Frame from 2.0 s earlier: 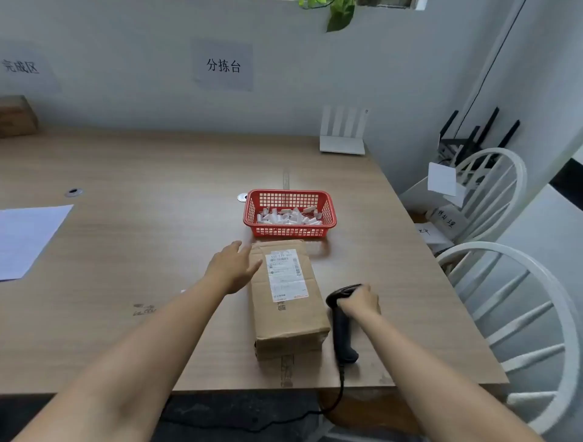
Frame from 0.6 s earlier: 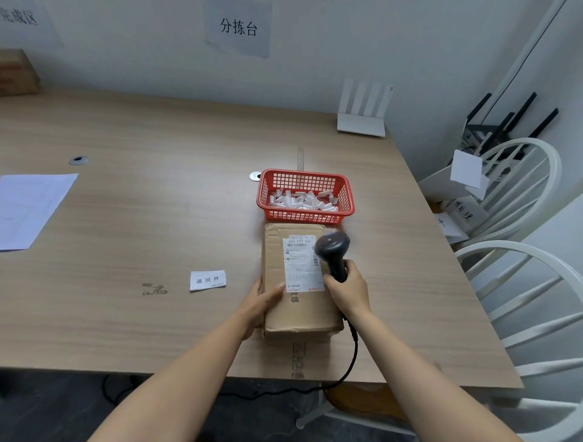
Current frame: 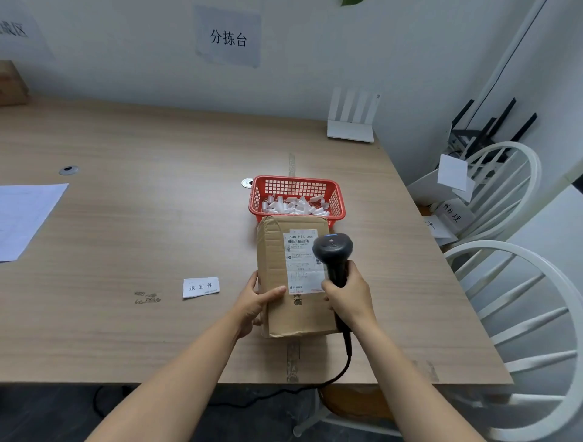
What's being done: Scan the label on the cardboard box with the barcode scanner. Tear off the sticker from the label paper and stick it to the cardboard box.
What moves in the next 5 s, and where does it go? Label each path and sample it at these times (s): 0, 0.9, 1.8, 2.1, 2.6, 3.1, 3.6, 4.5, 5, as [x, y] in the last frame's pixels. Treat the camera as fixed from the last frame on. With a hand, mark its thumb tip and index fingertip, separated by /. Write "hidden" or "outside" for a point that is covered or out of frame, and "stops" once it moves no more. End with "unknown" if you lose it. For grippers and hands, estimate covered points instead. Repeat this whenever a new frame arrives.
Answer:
black barcode scanner: [337, 272] [332, 278] [360, 300] [356, 304] [346, 288] stops
white sticker with Chinese characters: [201, 287] [201, 287] [201, 287] [201, 287] [201, 287] [201, 286] [204, 286] [217, 267] [252, 199]
left hand: [288, 289]/[274, 272] [288, 284]/[275, 269] [266, 272]/[252, 262] [247, 284]/[234, 272] [210, 312]/[204, 298] [193, 291]/[191, 278] [193, 290]/[198, 280] [203, 264]/[205, 265] [239, 203]/[234, 200]
right hand: [323, 282]/[327, 273] [316, 283]/[316, 276] [341, 302]/[367, 295] [341, 304]/[370, 297] [281, 248]/[286, 238] [213, 289]/[225, 280] [214, 286]/[216, 282] [231, 264]/[227, 268] [265, 201]/[275, 189]

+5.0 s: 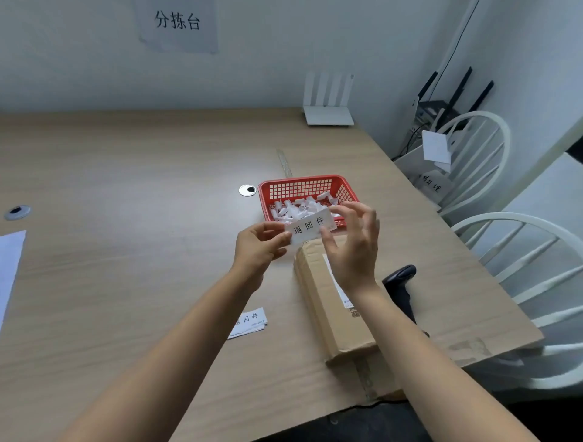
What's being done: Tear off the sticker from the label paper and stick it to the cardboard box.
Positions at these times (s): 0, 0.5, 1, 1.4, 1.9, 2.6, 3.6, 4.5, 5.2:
white sticker with Chinese characters: [309, 225] [325, 216] [328, 217] [329, 223] [332, 225] [332, 225] [370, 207] [357, 208] [352, 221]
white sticker backing paper: hidden hidden hidden hidden hidden hidden [327, 218] [323, 205] hidden
left hand: [291, 231]/[288, 229] [321, 221]/[326, 214] [330, 214]/[341, 221] [328, 215]/[339, 225] [333, 220]/[339, 222] [332, 225]/[338, 224] [310, 221]/[316, 227] [328, 209]/[332, 213] [337, 221]/[343, 220]
right hand: [322, 225]/[331, 210] [327, 222]/[325, 211] [333, 220]/[330, 207] [329, 230]/[331, 218] [335, 229]/[333, 218] [337, 230]/[333, 220] [395, 205]/[391, 208] [363, 216]/[363, 212] [364, 216]/[369, 209]

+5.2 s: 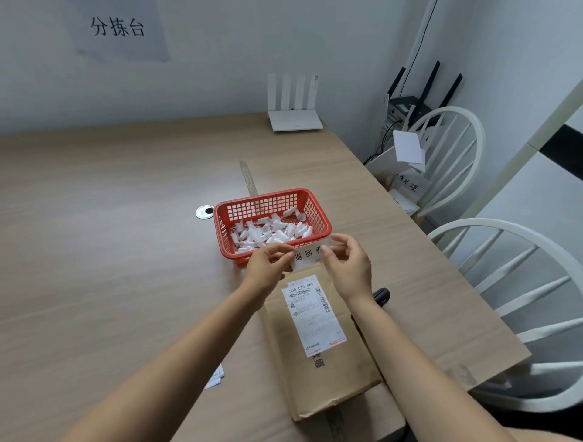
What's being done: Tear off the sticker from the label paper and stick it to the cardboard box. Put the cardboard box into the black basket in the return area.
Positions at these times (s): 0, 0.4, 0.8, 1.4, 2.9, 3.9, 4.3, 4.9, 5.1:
cardboard box with shipping label: [318, 339] [318, 339] [318, 339] [318, 339] [392, 301] outside outside outside outside
white sticker with Chinese characters: [310, 252] [294, 264] [294, 268] [295, 267] [393, 224] outside outside outside outside
left hand: [293, 253]/[299, 253] [283, 259]/[278, 263] [280, 263]/[273, 268] [286, 279]/[282, 267] [389, 333]/[338, 253] outside outside outside outside
right hand: [323, 245]/[329, 235] [302, 255]/[308, 256] [299, 260]/[307, 258] [312, 266]/[309, 257] [397, 320]/[421, 252] outside outside outside outside

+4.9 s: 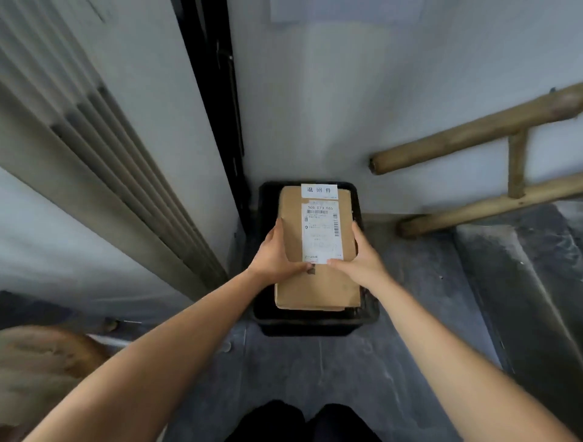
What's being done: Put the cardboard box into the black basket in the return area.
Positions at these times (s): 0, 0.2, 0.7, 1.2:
cardboard box with shipping label: [317, 248] [307, 264] [300, 265] [300, 265]
white sticker with Chinese characters: [320, 191] [308, 223] [300, 237] [300, 237]
left hand: [314, 264]/[280, 214] [310, 271]/[284, 237] [292, 267]/[274, 240] [302, 196]/[283, 153]
right hand: [326, 261]/[350, 220] [316, 269]/[336, 238] [321, 266]/[341, 237] [379, 191]/[394, 158]

